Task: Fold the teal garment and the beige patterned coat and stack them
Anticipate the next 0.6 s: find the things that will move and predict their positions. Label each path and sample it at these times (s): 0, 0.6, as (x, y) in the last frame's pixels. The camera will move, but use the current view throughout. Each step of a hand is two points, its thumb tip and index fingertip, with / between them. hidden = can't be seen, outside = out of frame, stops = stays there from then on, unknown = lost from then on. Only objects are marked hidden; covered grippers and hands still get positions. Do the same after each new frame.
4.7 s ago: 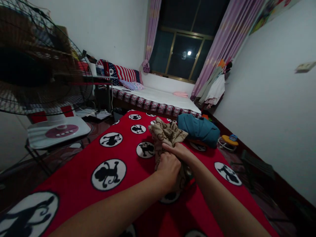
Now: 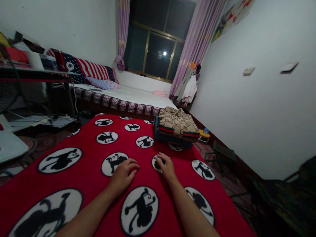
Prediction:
left hand: (135, 169)/(140, 170) (177, 145)/(188, 133)
right hand: (158, 158)/(156, 156) (192, 157)/(188, 155)

